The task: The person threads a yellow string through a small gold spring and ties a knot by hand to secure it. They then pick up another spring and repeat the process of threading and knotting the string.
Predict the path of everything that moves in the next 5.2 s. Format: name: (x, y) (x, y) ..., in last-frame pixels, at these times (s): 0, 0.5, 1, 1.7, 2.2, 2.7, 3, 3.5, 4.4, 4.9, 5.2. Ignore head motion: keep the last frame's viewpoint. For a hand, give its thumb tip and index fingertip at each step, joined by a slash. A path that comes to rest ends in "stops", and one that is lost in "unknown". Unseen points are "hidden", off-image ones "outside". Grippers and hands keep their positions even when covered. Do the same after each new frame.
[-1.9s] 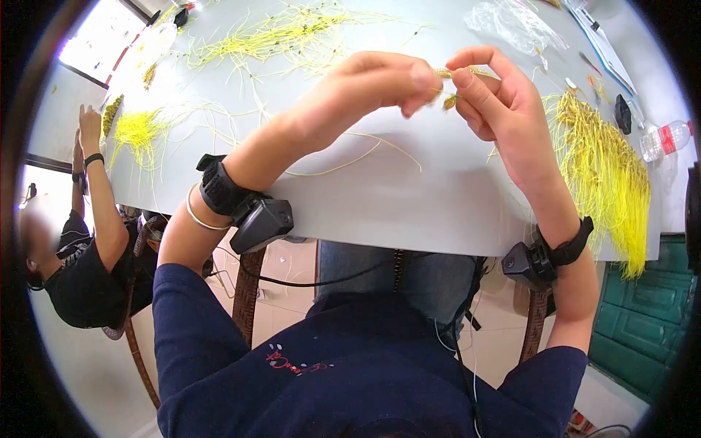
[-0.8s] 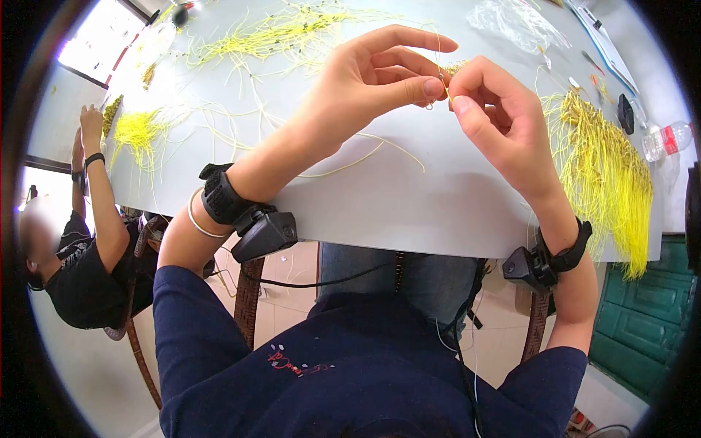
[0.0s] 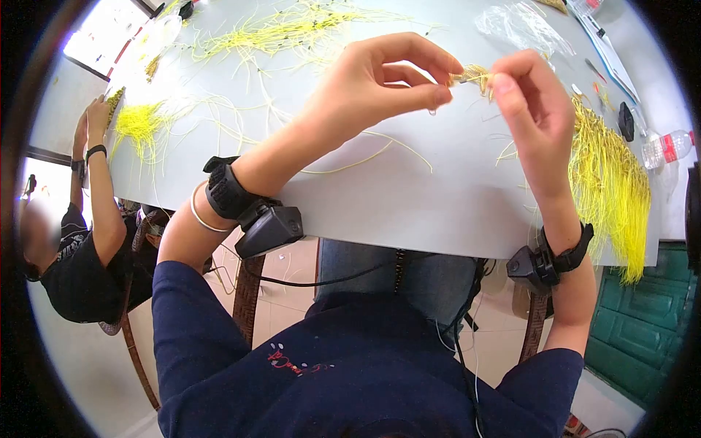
gold spring: (436, 101) (425, 119) (413, 115) (412, 112) (421, 125) (414, 116) (427, 119) (427, 114) (421, 103) (442, 117) (446, 137)
yellow string: (471, 78) (475, 80) (453, 99) (466, 89) (471, 79) (472, 77) (444, 99) (458, 89) (460, 88) (470, 70) (496, 120)
left hand: (446, 99)/(449, 74) (456, 104)/(461, 92) (445, 98)/(442, 92) (444, 81)/(448, 74) (457, 111)/(462, 97) (442, 104)/(439, 102) (443, 103)/(438, 106) (451, 84)/(432, 79) (443, 80)/(430, 75) (456, 164)/(467, 148) (464, 152)/(475, 149)
right hand: (496, 79)/(495, 85) (494, 75)/(494, 82) (485, 78)/(477, 80) (507, 74)/(479, 77) (545, 59)/(532, 53) (527, 59)/(494, 48) (464, 98)/(450, 96) (523, 102)/(493, 108) (499, 78)/(486, 115) (550, 50)/(540, 82) (541, 53)/(543, 89)

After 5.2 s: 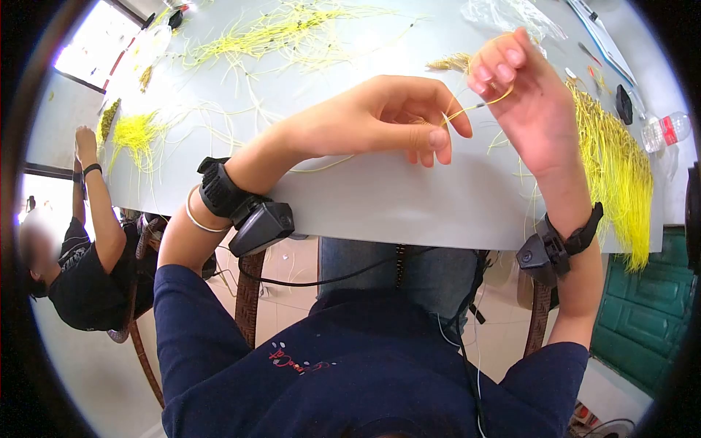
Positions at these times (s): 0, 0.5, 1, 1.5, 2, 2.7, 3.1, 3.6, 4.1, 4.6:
gold spring: (429, 126) hidden hidden hidden (423, 58) (430, 91) (444, 94) (442, 130) (433, 132) hidden
yellow string: (480, 105) (477, 97) (496, 83) (478, 83) (521, 75) (517, 90) (512, 72) (507, 89) (510, 107) hidden
left hand: (447, 140)/(461, 137) (461, 126)/(463, 145) (456, 100)/(429, 149) (441, 88)/(440, 125) (426, 67)/(430, 66) (425, 93)/(417, 94) (430, 96)/(433, 87) (425, 131)/(451, 108) (415, 148)/(437, 128) outside
right hand: (522, 32)/(527, 69) (508, 36)/(469, 26) (547, 41)/(540, 42) (489, 58)/(473, 46) (457, 80)/(458, 76) (456, 88)/(456, 82) (451, 93)/(453, 94) (445, 109)/(443, 112) (442, 107)/(441, 106) (448, 83)/(443, 88)

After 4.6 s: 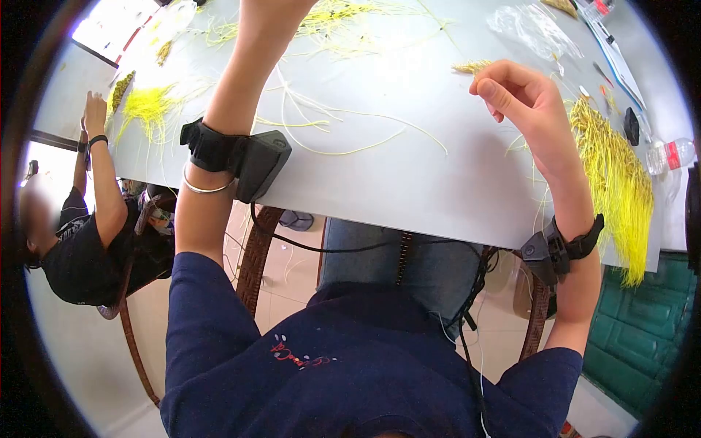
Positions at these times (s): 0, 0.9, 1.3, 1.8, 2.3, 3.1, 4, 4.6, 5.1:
gold spring: hidden hidden (448, 66) (432, 107) (413, 137) (418, 128) (414, 136) (409, 154) (406, 151)
left hand: outside outside (452, 83)/(446, 70) (319, 44)/(319, 43) (292, 72)/(277, 70) (297, 42)/(285, 42) (259, 59)/(267, 51) (212, 123)/(219, 101) (251, 83)/(255, 69)
right hand: (480, 85)/(474, 89) (461, 78)/(445, 66) (455, 95)/(435, 60) (437, 117)/(434, 111) (420, 153)/(421, 145) (426, 143)/(425, 136) (425, 152)/(423, 146) (421, 162)/(424, 156) (417, 160)/(416, 149)

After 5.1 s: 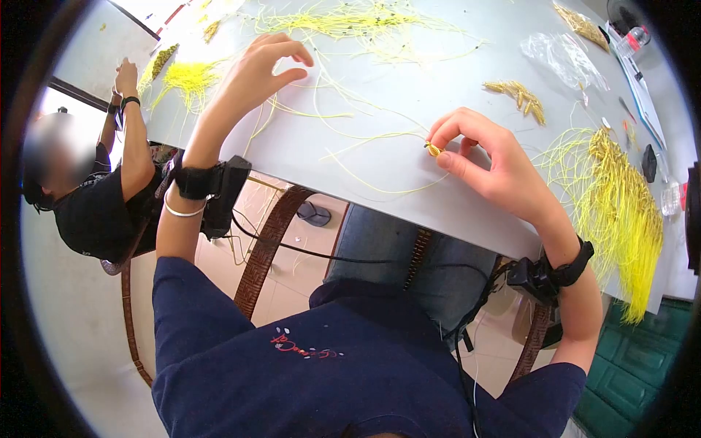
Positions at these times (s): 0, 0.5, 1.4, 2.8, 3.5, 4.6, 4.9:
gold spring: (433, 149) (435, 150) (437, 146) (457, 134) (480, 97) (437, 34) (448, 45)
left hand: (300, 71)/(305, 59) (317, 79)/(313, 75) (274, 103)/(294, 78) (311, 43)/(310, 35) (468, 105)/(471, 81) (447, 37)/(445, 39) outside
right hand: (442, 158)/(442, 149) (445, 159)/(445, 152) (446, 158)/(445, 147) (464, 147)/(461, 136) (486, 108)/(477, 106) (476, 124)/(468, 114) (483, 209)/(463, 207)

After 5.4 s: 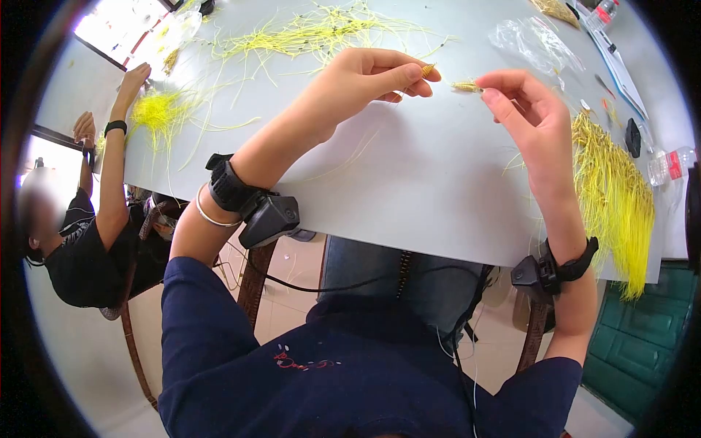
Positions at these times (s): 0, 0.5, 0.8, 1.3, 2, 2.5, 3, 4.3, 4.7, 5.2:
gold spring: (427, 70) (423, 76) (432, 84) (448, 108) (445, 135) (450, 130) hidden (432, 130) (438, 132) (422, 114)
yellow string: hidden hidden hidden (428, 95) (443, 96) (466, 82) (453, 90) (464, 118) (479, 116) (494, 81)
left hand: (422, 70)/(430, 79) (422, 70)/(433, 85) (432, 79)/(439, 93) (446, 110)/(448, 119) (447, 112)/(436, 112) (464, 119)/(475, 82) (448, 105)/(452, 78) (448, 107)/(450, 111) (460, 104)/(458, 97) (446, 94)/(453, 83)
right hand: (493, 90)/(483, 83) (492, 93)/(483, 85) (495, 90)/(485, 82) (464, 106)/(460, 105) (457, 115)/(459, 122) (461, 105)/(461, 113) (470, 101)/(472, 106) (463, 114)/(456, 107) (503, 104)/(477, 113) (554, 72)/(542, 79)

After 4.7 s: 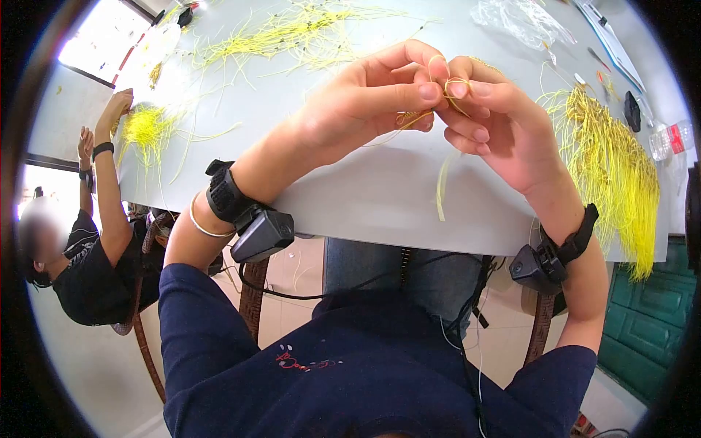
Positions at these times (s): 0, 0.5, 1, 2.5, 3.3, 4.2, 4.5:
gold spring: (412, 118) (399, 101) (407, 138) (393, 147) (409, 91) (423, 86) (426, 103)
yellow string: (456, 96) (472, 58) (456, 91) (472, 111) (462, 97) (447, 94) (441, 112)
left hand: (433, 85)/(431, 78) (420, 77)/(429, 64) (445, 125)/(450, 110) (456, 113)/(442, 147) (421, 98)/(435, 102) (420, 85)/(418, 83) (422, 99)/(422, 100)
right hand: (482, 81)/(453, 93) (538, 41)/(525, 50) (541, 44)/(525, 43) (541, 49)/(531, 53) (502, 49)/(487, 39) (454, 101)/(458, 90) (455, 105)/(453, 95)

